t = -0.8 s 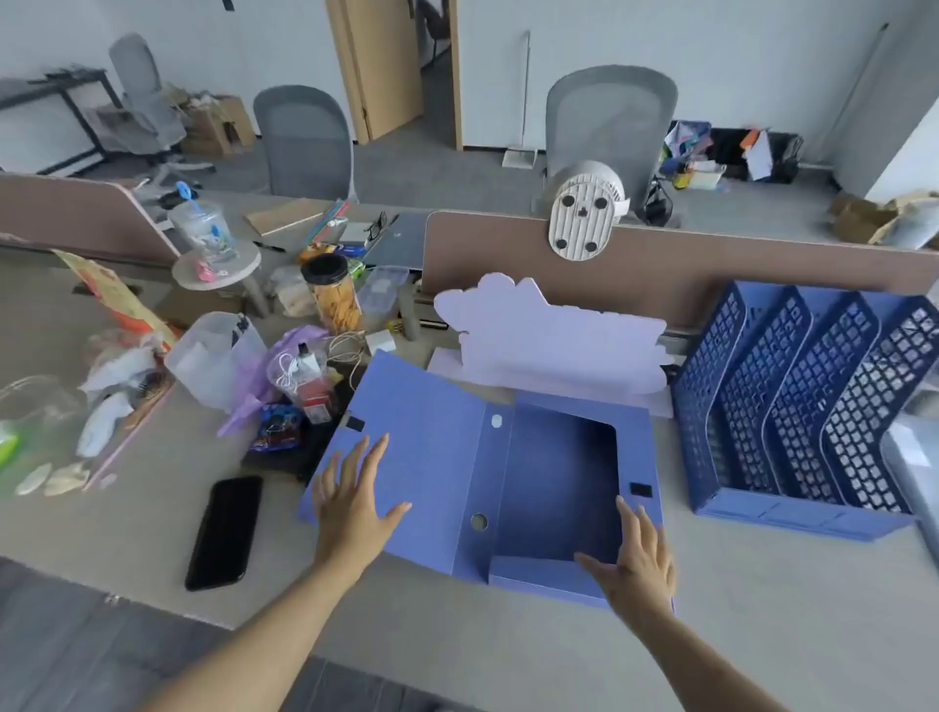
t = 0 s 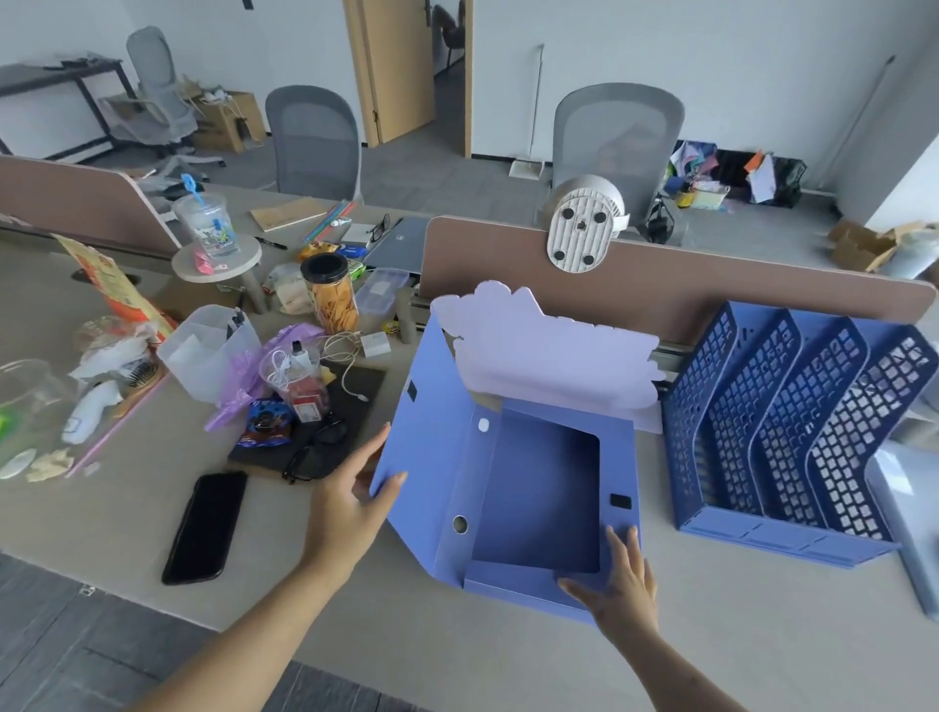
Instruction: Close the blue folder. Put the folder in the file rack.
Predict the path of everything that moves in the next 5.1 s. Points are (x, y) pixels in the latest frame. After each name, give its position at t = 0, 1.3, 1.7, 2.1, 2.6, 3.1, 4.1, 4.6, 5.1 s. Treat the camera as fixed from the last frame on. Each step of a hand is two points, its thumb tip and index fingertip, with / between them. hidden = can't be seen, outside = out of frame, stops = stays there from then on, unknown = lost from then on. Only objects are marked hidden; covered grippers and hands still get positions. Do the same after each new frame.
blue box folder: (536, 496) (566, 512) (570, 516) (565, 515) (565, 513) (545, 488) (864, 475) (841, 412) (794, 378)
left hand: (401, 478)/(392, 431) (574, 528)/(526, 455) (579, 532)/(533, 459) (565, 507)/(533, 451) (546, 497)/(498, 432) (514, 471)/(479, 419) (847, 428)/(817, 349) (881, 363)/(831, 325) (818, 353)/(818, 322)
right hand: (560, 579)/(609, 526) (619, 557)/(641, 511) (623, 567)/(645, 525) (630, 535)/(647, 497) (628, 536)/(665, 491) (605, 512)/(621, 501) outside (871, 432)/outside (791, 413)/(925, 367)

